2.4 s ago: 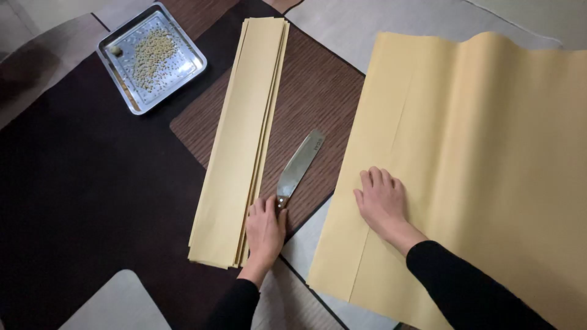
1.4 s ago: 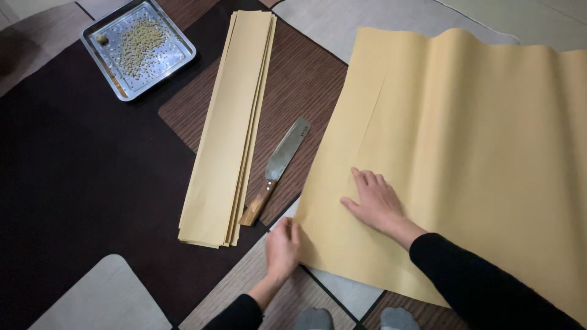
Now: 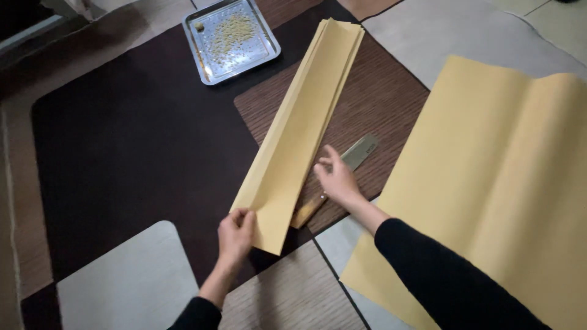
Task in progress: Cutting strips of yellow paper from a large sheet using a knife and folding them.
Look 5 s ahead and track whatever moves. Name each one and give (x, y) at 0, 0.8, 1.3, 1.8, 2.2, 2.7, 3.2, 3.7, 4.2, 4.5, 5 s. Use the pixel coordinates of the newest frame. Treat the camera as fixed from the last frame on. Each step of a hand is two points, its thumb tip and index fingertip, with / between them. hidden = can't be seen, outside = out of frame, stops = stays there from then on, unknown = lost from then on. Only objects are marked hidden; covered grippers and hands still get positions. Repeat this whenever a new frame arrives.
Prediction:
large yellow paper sheet: (486, 192) (486, 192) (486, 192) (507, 181) (494, 177) (494, 179) (503, 195) (497, 199) (482, 198) (480, 202) (476, 206)
yellow paper strip: (299, 142) (294, 135) (302, 154) stops
left hand: (252, 215)/(253, 213) (239, 198)/(227, 188) (319, 203)/(319, 179) (348, 227)/(337, 208) (349, 226)/(333, 208) (352, 226)/(352, 203) (384, 248)/(387, 221) (376, 245)/(387, 219) (372, 251)/(384, 227) (372, 256)/(383, 230) (370, 260)/(383, 236)
right hand: (317, 168)/(326, 147) (361, 205)/(364, 180) (409, 241)/(414, 214) (408, 263)/(416, 227) (401, 260)/(408, 224) (402, 259)/(410, 223) (402, 220)/(406, 225) (403, 231)/(407, 233) (405, 237)/(412, 242) (408, 239)/(416, 246) (413, 243)/(421, 248)

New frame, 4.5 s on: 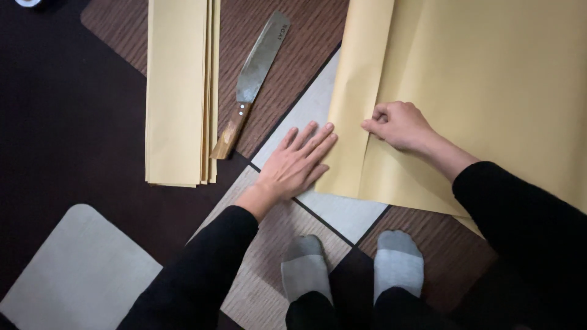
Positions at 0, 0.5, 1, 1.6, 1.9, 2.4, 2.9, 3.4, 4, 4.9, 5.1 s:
large yellow paper sheet: (463, 99) (459, 101) (458, 106) (456, 108) (455, 109) (457, 110) (457, 111) (456, 109) (447, 112) stops
left hand: (328, 168)/(335, 133) (327, 173)/(336, 140) (326, 175)/(336, 143) (327, 176)/(337, 144) (327, 176)/(337, 145) (327, 176)/(337, 145) (327, 180)/(336, 148) (323, 187)/(332, 155) (324, 188)/(332, 157) (323, 190)/(332, 158) (323, 180)/(331, 153)
right hand: (365, 127)/(375, 130) (372, 128)/(382, 129) (372, 132)/(382, 133) (371, 132)/(383, 131) (371, 134)/(382, 133) (371, 134)/(383, 134) (372, 137)/(382, 139) (369, 134)/(375, 136) (330, 158)/(325, 146) (339, 135)/(327, 117) (342, 138)/(327, 118)

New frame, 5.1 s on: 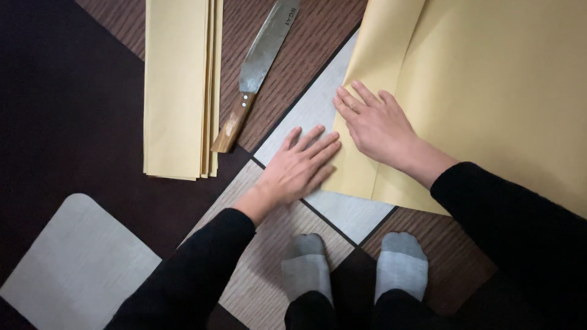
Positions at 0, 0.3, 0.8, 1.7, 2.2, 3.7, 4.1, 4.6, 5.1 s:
large yellow paper sheet: (472, 101) (476, 101) (475, 103) (483, 74) (481, 69) (480, 55) (478, 48) (485, 44) (486, 39)
left hand: (332, 169)/(340, 139) (335, 151)/(347, 127) (315, 199)/(337, 179) (331, 161)/(337, 128) (331, 167)/(339, 132) (325, 168)/(334, 134) stops
right hand: (351, 122)/(336, 100) (352, 124)/(335, 100) (360, 122)/(336, 99) (342, 121)/(330, 98) (345, 120)/(335, 99) (347, 80)/(336, 56) (352, 36)/(347, 5) (340, 76)/(340, 41) (348, 42)/(343, 10)

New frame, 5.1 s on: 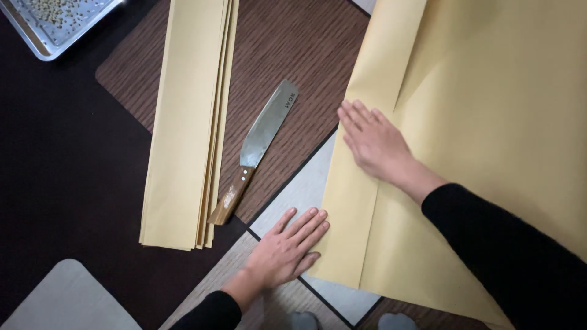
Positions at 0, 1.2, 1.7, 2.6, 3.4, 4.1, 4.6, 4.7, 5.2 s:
large yellow paper sheet: (466, 151) (463, 112) (459, 98) (460, 92) (466, 73) (470, 70) (471, 68) (470, 68) (478, 54)
left hand: (320, 256)/(327, 219) (343, 134)/(348, 101) (339, 133)/(348, 99) (340, 131)/(349, 97) (341, 129)/(350, 95) (343, 126)/(351, 94) (345, 125)/(354, 93) stops
right hand: (343, 136)/(340, 109) (344, 101)/(344, 76) (352, 86)/(348, 63) (347, 70)/(352, 40) (347, 23)/outside (338, 22)/outside (345, 20)/outside (353, 1)/outside outside

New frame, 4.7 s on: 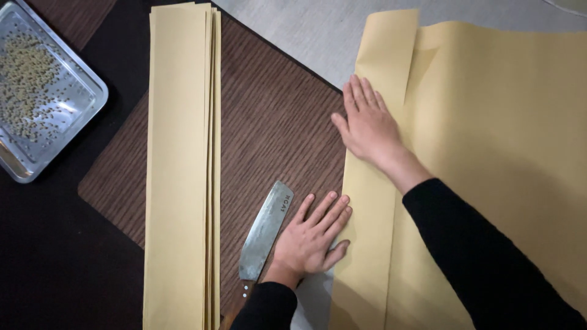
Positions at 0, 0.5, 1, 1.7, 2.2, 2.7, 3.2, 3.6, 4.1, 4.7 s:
large yellow paper sheet: (470, 178) (475, 163) (472, 151) (464, 144) (465, 195) (476, 234) (495, 274) (498, 300) (498, 287) (493, 291)
left hand: (347, 242)/(348, 205) (348, 242)/(348, 206) (348, 241)/(349, 206) (349, 244)/(350, 207) (344, 251)/(344, 212) (338, 267)/(341, 229) outside outside outside/(330, 315) outside
right hand: (335, 112)/(348, 83) (338, 80)/(353, 54) (341, 62)/(354, 37) (342, 69)/(356, 38) (331, 142)/(344, 108) (319, 238)/(329, 200) (335, 238)/(347, 196) (361, 274)/(362, 233) (356, 322)/(354, 280) outside/(354, 288)

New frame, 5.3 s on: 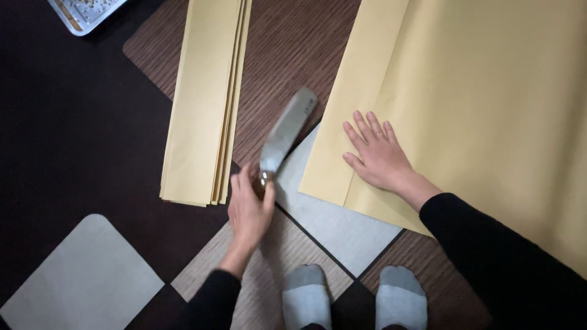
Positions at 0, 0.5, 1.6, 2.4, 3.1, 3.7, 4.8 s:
knife with wooden handle: (273, 156) (296, 239) (289, 229) (287, 230) (285, 230) (285, 224) (288, 203)
large yellow paper sheet: (459, 119) (453, 122) (432, 119) (428, 118) (425, 120) (426, 119) (433, 120)
left hand: (269, 188)/(249, 166) (282, 267)/(271, 250) (283, 260)/(270, 248) (280, 262)/(268, 250) (280, 260)/(266, 249) (281, 253)/(268, 241) (285, 227)/(272, 218)

